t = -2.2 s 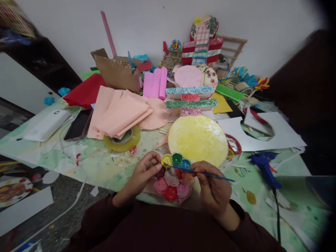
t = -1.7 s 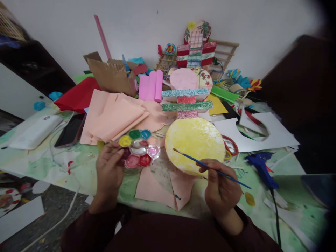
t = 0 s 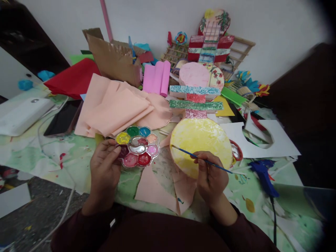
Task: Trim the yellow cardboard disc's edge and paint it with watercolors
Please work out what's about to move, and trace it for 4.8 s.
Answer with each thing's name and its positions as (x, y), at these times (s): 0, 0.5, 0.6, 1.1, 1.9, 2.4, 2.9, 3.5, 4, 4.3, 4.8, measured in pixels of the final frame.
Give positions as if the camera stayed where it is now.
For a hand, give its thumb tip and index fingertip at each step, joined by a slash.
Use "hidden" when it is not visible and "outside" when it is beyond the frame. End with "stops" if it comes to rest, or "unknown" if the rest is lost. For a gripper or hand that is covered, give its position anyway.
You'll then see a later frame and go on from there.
blue paintbrush: (202, 159) (199, 158) (197, 158) (192, 157) (198, 156) (195, 149) (193, 151) (199, 153) (200, 158) (201, 161) (189, 162)
right hand: (200, 160)/(195, 159) (197, 158)/(193, 158) (194, 158)/(190, 158) (190, 158)/(185, 161) (195, 154)/(191, 156) (193, 151)/(189, 151) (191, 152)/(187, 154) (197, 154)/(193, 155) (197, 157)/(193, 157) (196, 160)/(193, 162) (187, 163)/(181, 166)

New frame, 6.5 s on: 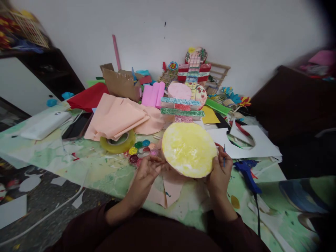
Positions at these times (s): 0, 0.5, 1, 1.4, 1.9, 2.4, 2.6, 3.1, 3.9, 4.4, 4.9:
blue paintbrush: (224, 155) (242, 148) (230, 139) (278, 186) (214, 181) (218, 173) (216, 171) (220, 170) (224, 171) (217, 170) (215, 170)
cardboard guitar with yellow disc body: (188, 143) (202, 141) (192, 144) (175, 128) (177, 128) (175, 128) (175, 128) (171, 126) (168, 122) stops
left hand: (162, 165)/(159, 160) (163, 134)/(168, 137) (171, 135)/(177, 133) (161, 127)/(164, 124) (163, 126)/(166, 123) (163, 125)/(166, 122) (163, 125)/(165, 121) (162, 125)/(163, 120) (161, 125)/(159, 119) (165, 127)/(159, 122) (166, 128)/(159, 122)
right hand: (215, 156)/(220, 154) (234, 145)/(238, 145) (223, 138)/(225, 137) (289, 192)/(266, 170) (215, 186)/(207, 180) (222, 175)/(216, 172) (219, 171)/(213, 168) (220, 168)/(213, 166) (222, 168)/(215, 167) (217, 167)/(210, 166) (217, 166)/(208, 165)

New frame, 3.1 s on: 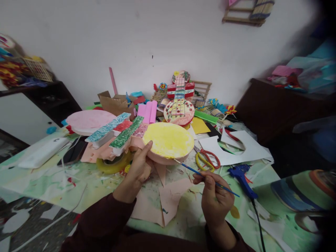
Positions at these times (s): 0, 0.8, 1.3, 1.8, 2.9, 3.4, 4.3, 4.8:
blue paintbrush: (205, 177) (209, 177) (201, 178) (200, 178) (210, 181) (185, 157) (187, 158) (209, 173)
cardboard guitar with yellow disc body: (163, 140) (160, 137) (161, 136) (161, 136) (161, 137) (170, 143) (169, 144) (165, 141)
left hand: (153, 141)/(154, 136) (152, 141)/(149, 135) (155, 143)/(149, 138) (155, 144)/(149, 138) (149, 141)/(148, 135) (159, 145)/(159, 139) (160, 147)/(161, 141) (153, 143)/(154, 137)
right hand: (205, 175)/(199, 174) (207, 175)/(201, 174) (202, 174)/(195, 174) (201, 173)/(194, 173) (212, 180)/(205, 177) (174, 166)/(172, 164) (181, 166)/(176, 166) (209, 183)/(203, 162)

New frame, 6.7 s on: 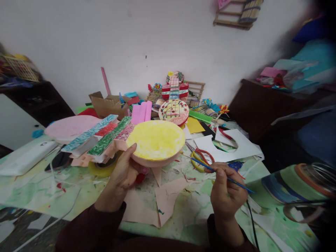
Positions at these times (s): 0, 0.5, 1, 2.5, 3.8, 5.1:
blue paintbrush: (216, 172) (170, 179) (132, 170) (182, 162) (136, 173) (161, 163)
cardboard guitar with yellow disc body: (151, 140) (113, 130) (104, 131) (133, 133) (112, 130) (114, 133)
left hand: (139, 143)/(143, 138) (109, 140)/(98, 129) (94, 139)/(87, 130) (112, 137)/(117, 131) (93, 136)/(97, 130) (98, 139)/(101, 132)
right hand: (218, 169)/(210, 173) (170, 177)/(166, 183) (127, 171)/(125, 175) (186, 160)/(178, 162) (134, 173)/(131, 176) (163, 160)/(157, 165)

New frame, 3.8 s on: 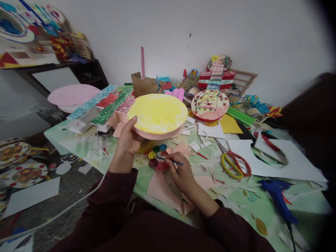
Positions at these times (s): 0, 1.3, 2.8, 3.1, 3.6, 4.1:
blue paintbrush: (169, 160) (202, 159) (236, 164) (239, 167) (244, 170) (241, 168)
cardboard guitar with yellow disc body: (153, 113) (153, 116) (165, 122) stops
left hand: (138, 116)/(140, 110) (140, 119)/(142, 113) (150, 121)/(153, 115) stops
right hand: (168, 159)/(164, 162) (205, 157)/(197, 160) (237, 160)/(226, 163) (244, 163)/(234, 166) (249, 168)/(240, 169) (246, 165)/(236, 167)

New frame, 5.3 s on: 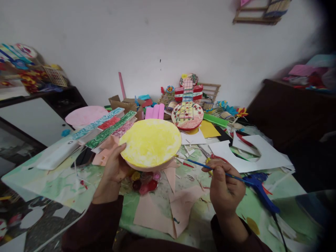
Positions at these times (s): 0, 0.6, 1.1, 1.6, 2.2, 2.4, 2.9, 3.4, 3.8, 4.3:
blue paintbrush: (212, 169) (210, 172) (208, 169) (202, 174) (200, 167) (163, 175) (147, 175) (148, 175) (176, 161) (185, 155)
cardboard guitar with yellow disc body: (145, 142) (146, 142) (143, 141) (141, 138) (122, 130) (116, 127) (117, 131) (120, 132) (125, 134) (132, 136)
left hand: (130, 144)/(134, 138) (129, 144)/(133, 137) (128, 145)/(130, 136) (127, 147)/(124, 132) unknown
right hand: (215, 167)/(207, 172) (212, 168)/(204, 174) (215, 168)/(207, 172) (207, 169)/(200, 173) (201, 165)/(195, 169) (161, 173)/(158, 177) (144, 173)/(142, 178) (145, 173)/(144, 178) (177, 158)/(172, 164) (183, 151)/(183, 156)

